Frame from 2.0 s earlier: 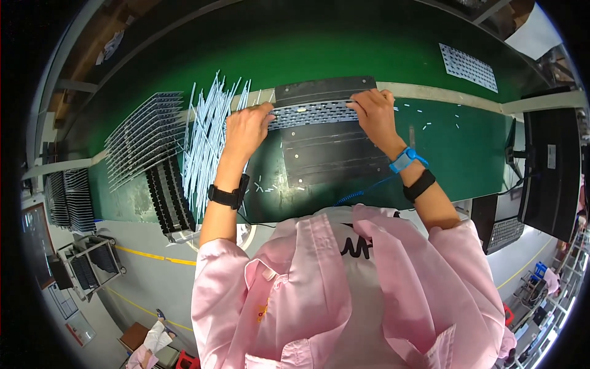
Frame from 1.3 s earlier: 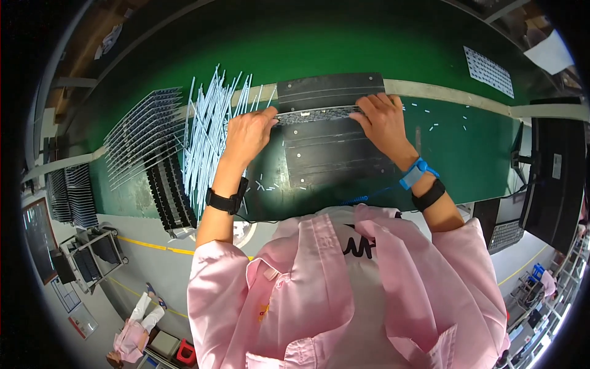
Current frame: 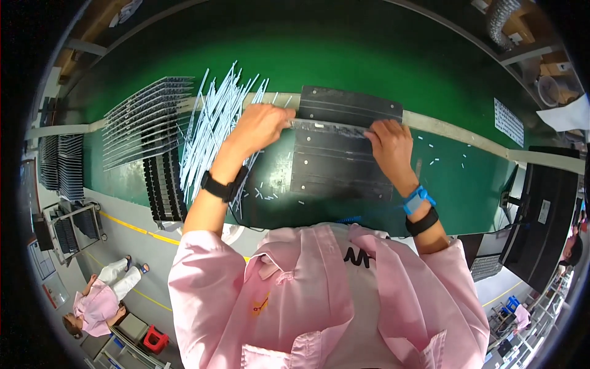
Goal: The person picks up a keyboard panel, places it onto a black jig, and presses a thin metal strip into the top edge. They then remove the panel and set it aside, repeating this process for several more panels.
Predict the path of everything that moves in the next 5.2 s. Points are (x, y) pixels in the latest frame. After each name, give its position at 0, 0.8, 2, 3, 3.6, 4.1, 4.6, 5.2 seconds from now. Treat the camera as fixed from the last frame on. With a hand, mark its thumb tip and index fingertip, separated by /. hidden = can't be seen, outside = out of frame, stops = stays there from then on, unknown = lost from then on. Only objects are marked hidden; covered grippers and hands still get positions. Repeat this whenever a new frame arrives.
white keyboard panel: (330, 128) (334, 130) (362, 63) (505, 138) stops
white keyboard panel: hidden hidden hidden (192, 154) (444, 181) (404, 166) (327, 160) (388, 142)
left hand: (288, 123)/(289, 118) (290, 127)/(288, 124) (228, 58)/(226, 40) (149, 168)/(149, 159) (276, 157)/(274, 141) (240, 197)/(237, 187) (248, 177)/(244, 162) (331, 137)/(318, 120)
right hand: (370, 129)/(376, 129) (373, 134)/(380, 135) (401, 57)/(405, 59) (407, 167)/(410, 150) (488, 202)/(486, 194) (460, 175)/(456, 165) (386, 155)/(384, 145) (446, 155)/(449, 138)

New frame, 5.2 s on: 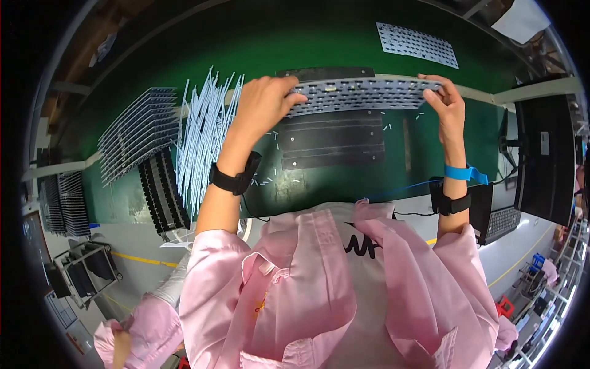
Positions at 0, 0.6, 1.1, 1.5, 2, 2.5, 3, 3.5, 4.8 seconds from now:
white keyboard panel: (361, 95) (418, 148) (446, 148) (393, 144) (329, 115) (340, 136) (339, 144) (337, 137) (314, 146)
left hand: (306, 103)/(292, 91) (326, 114)/(321, 100) (256, 157)/(254, 152) (249, 177)/(248, 173) (254, 112)/(245, 90) (307, 137)/(300, 134) (304, 149)/(296, 145) (311, 138)/(301, 133) (275, 149)/(271, 133)
right hand: (422, 94)/(421, 79) (479, 163)/(476, 152) (493, 157)/(490, 149) (443, 147)/(442, 138) (391, 111)/(384, 97) (375, 135)/(376, 130) (370, 144)/(375, 143) (372, 137)/(376, 131) (353, 136)/(357, 133)

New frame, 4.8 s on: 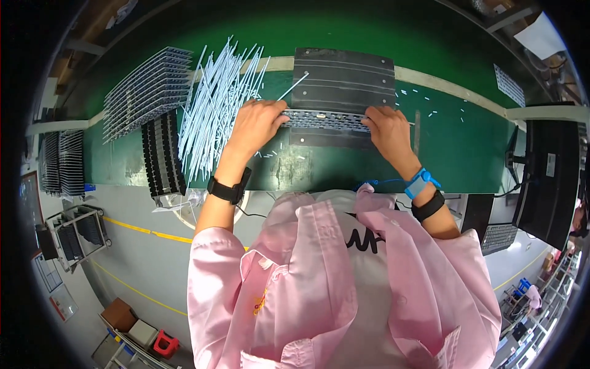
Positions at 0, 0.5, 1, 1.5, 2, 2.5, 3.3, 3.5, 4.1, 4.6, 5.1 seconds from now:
white keyboard panel: (326, 120) (327, 105) (342, 40) (484, 72) stops
white keyboard panel: hidden hidden hidden (144, 123) (338, 116) (340, 129) (342, 98) (365, 122) (327, 122) (329, 129) (322, 126)
left hand: (287, 119)/(285, 103) (296, 84)/(291, 73) (136, 130)/(125, 113) (131, 128)/(131, 121) (339, 116)/(347, 106) (324, 127)/(322, 123) (305, 85)/(292, 74) (280, 115)/(273, 108) (250, 121)/(241, 97) (289, 124)/(283, 121) (281, 118)/(275, 113)
right hand: (366, 119)/(370, 116) (359, 80)/(366, 79) (374, 17)/(375, 17) (443, 50)/(438, 47) (378, 123)/(382, 118) (382, 133)/(389, 132) (378, 95)/(378, 90) (409, 112)/(412, 104) (381, 125)/(386, 122) (375, 134)/(381, 132) (365, 125)/(374, 122)

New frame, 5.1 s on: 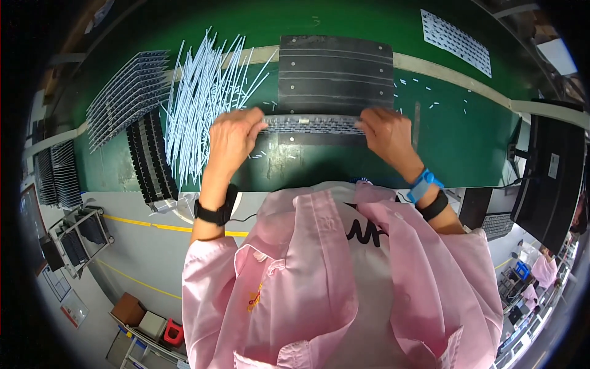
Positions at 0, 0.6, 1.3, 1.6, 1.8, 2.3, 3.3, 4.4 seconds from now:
white keyboard panel: (312, 124) (358, 12) (494, 58) stops
white keyboard panel: hidden hidden (139, 95) (307, 103) (335, 107) (341, 100) (335, 96) (358, 60)
left hand: (266, 119)/(259, 114) (154, 51)/(150, 35) (118, 127)/(118, 115) (305, 101)/(321, 89) (315, 99)/(322, 90) (312, 94)/(313, 83) (280, 95)/(280, 84) (211, 140)/(209, 138)
right hand: (358, 121)/(368, 117) (401, 7)/(405, 8) (436, 14)/(433, 0) (373, 103)/(351, 87) (392, 101)/(383, 94) (397, 97)/(391, 93) (386, 95)/(389, 90) (420, 78)/(431, 76)

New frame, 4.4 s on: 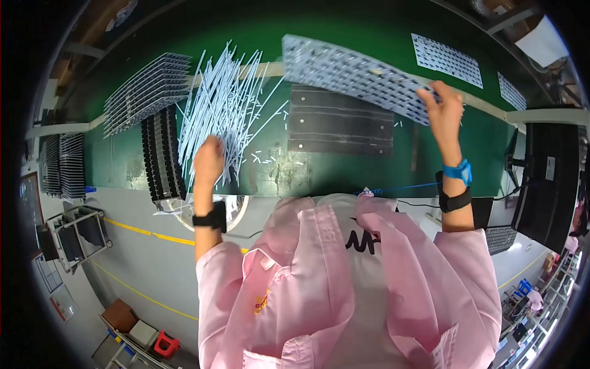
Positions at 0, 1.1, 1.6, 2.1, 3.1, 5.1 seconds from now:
white keyboard panel: (361, 77) (334, 91) (346, 24) (481, 67) stops
white keyboard panel: hidden hidden hidden (145, 109) (369, 110) (440, 153)
left hand: (223, 145)/(221, 143) (291, 82)/(287, 70) (310, 29)/(312, 19) (130, 119)/(120, 98) (315, 101)/(329, 78) (231, 127)/(224, 107)
right hand: (416, 91)/(426, 89) (363, 83)/(369, 79) (409, 74)/(419, 61) (388, 131)/(387, 119) (431, 117)/(430, 101) (491, 162)/(489, 158)

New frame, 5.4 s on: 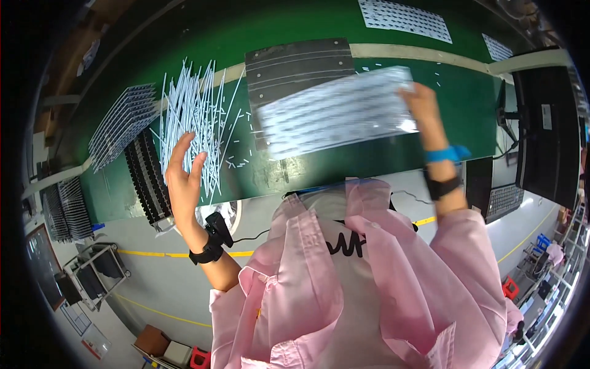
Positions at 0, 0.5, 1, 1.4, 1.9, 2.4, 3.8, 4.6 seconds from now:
white keyboard panel: (336, 113) (316, 78) (313, 114) (313, 123) (301, 98) (307, 117) (305, 124) (310, 116)
left hand: (204, 151)/(193, 134) (237, 92)/(233, 70) (262, 125)/(260, 120) (258, 138)/(260, 136) (258, 93)/(256, 82) (250, 123)/(243, 105) (257, 134)/(251, 131) (258, 118)/(252, 113)
right hand: (401, 88)/(402, 89) (398, 60)/(389, 49) (367, 106)/(366, 100) (368, 120)/(373, 120) (339, 85)/(343, 73) (366, 111)/(374, 100) (370, 119)/(368, 115) (354, 96)/(351, 88)

